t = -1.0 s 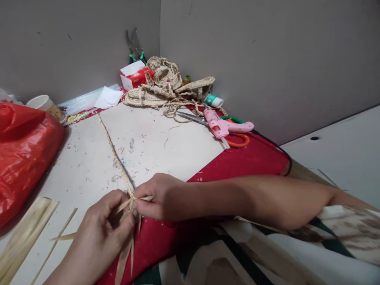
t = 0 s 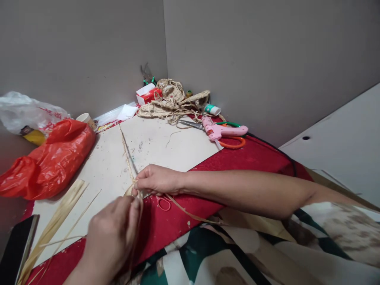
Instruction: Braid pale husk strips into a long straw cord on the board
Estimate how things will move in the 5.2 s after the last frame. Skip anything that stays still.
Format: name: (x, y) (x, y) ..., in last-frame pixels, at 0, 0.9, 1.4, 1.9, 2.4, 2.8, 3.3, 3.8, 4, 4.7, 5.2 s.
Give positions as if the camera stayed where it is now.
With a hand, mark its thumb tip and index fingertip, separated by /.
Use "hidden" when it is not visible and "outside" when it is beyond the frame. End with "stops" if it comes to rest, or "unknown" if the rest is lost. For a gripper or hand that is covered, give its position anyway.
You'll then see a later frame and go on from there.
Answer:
left hand: (132, 202)/(134, 197) (137, 190)/(139, 197) (132, 189)/(136, 191) (136, 187)/(139, 196) (139, 183)/(138, 197) (140, 185)/(138, 200) (140, 188)/(146, 192) (138, 189)/(143, 190) (137, 190)/(144, 193) (135, 203)/(134, 206) (128, 190)/(130, 189)
right hand: (136, 189)/(137, 195) (134, 188)/(143, 191) (130, 189)/(141, 193) (136, 190)/(144, 196) (142, 188)/(146, 192) (143, 192)/(151, 198) (136, 226)/(147, 222) (131, 191)/(145, 196) (133, 192)/(146, 197) (134, 191)/(146, 197) (136, 192)/(135, 198)

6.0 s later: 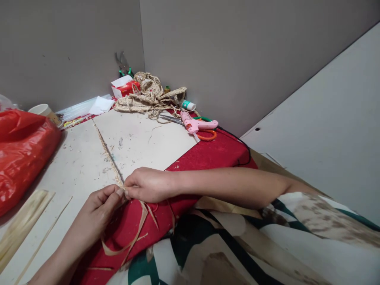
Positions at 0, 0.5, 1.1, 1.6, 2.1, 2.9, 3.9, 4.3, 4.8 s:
left hand: (127, 189)/(126, 204) (130, 195)/(125, 207) (126, 189)/(121, 205) (128, 193)/(128, 204) (127, 196)/(126, 197) (127, 199)/(120, 211) (124, 193)/(124, 188) (131, 189)/(131, 195) (134, 185)/(130, 197)
right hand: (129, 193)/(134, 202) (129, 205)/(131, 219) (128, 217)/(134, 227) (147, 240)/(157, 238) (124, 196)/(125, 204) (129, 191)/(132, 199) (126, 194)/(133, 197) (133, 191)/(139, 196) (139, 191)/(137, 189)

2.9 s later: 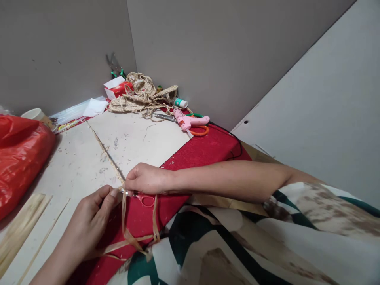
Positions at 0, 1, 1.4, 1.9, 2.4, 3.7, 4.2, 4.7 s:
left hand: (124, 197)/(118, 208) (120, 190)/(120, 186) (127, 186)/(128, 192) (130, 182)/(127, 194) (126, 184)/(125, 196) (129, 196)/(125, 207) (136, 224)/(139, 225) (140, 238)/(134, 248)
right hand: (126, 189)/(130, 196) (122, 191)/(130, 194) (130, 188)/(136, 193) (135, 188)/(134, 187) (140, 207)/(139, 204) (126, 190)/(133, 198) (124, 195)/(127, 201) (127, 188)/(130, 195)

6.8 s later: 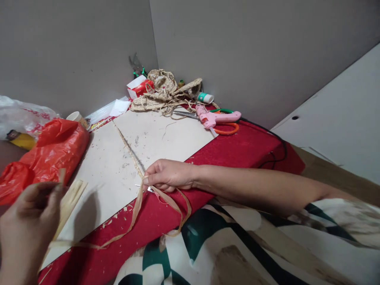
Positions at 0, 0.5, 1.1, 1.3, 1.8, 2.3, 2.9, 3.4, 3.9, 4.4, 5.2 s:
thin pale husk strip: (58, 210) (142, 183) (144, 180) (145, 180) (147, 179) hidden hidden hidden hidden hidden hidden
left hand: (63, 192)/(58, 189) (143, 191)/(138, 194) (146, 190)/(143, 196) (149, 189)/(145, 195) (149, 191)/(149, 199) (145, 185)/(144, 179) (140, 184)/(141, 196) (140, 184)/(142, 196) (143, 184)/(142, 196) (144, 185)/(143, 195) (145, 185)/(137, 198)
right hand: (143, 184)/(147, 191) (141, 183)/(144, 190) (140, 187)/(143, 190) (140, 187)/(144, 189) (140, 186)/(147, 189) (139, 186)/(150, 187) (144, 187)/(152, 192) (144, 188)/(146, 196) (146, 190)/(147, 192) (150, 195)/(155, 201) (148, 201)/(154, 204)

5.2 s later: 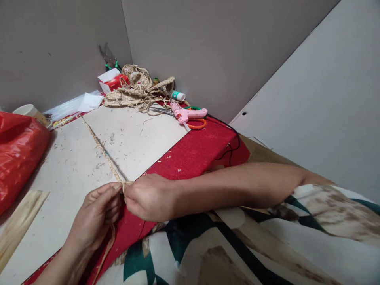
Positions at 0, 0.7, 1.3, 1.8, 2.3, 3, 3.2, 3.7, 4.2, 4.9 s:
left hand: (121, 185)/(113, 201) (121, 187)/(121, 193) (125, 197)/(126, 195) (119, 210)/(120, 211) (104, 199)/(106, 191) (120, 194)/(123, 202) (121, 192)/(122, 204) (125, 192)/(120, 207) (134, 188)/(133, 198) (123, 196)/(123, 190)
right hand: (126, 202)/(133, 205) (121, 180)/(121, 176) (117, 190)/(133, 193) (114, 192)/(131, 196) (118, 197)/(120, 205) (128, 193)/(133, 202) (127, 196)/(134, 202) (128, 193)/(131, 197) (132, 193)/(135, 203) (110, 192)/(130, 195)

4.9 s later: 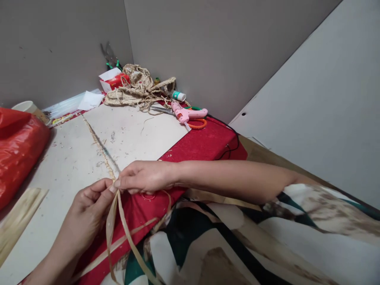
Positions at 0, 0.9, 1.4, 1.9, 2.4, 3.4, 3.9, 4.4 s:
left hand: (122, 195)/(122, 189) (126, 195)/(130, 205) (116, 200)/(106, 182) (115, 201)/(110, 207) (114, 199)/(110, 201) (101, 195)/(107, 191) (67, 196)/(60, 204) unknown
right hand: (108, 191)/(129, 194) (114, 192)/(127, 210) (115, 193)/(124, 196) (114, 192)/(124, 196) (117, 192)/(117, 200) (116, 190)/(126, 197) stops

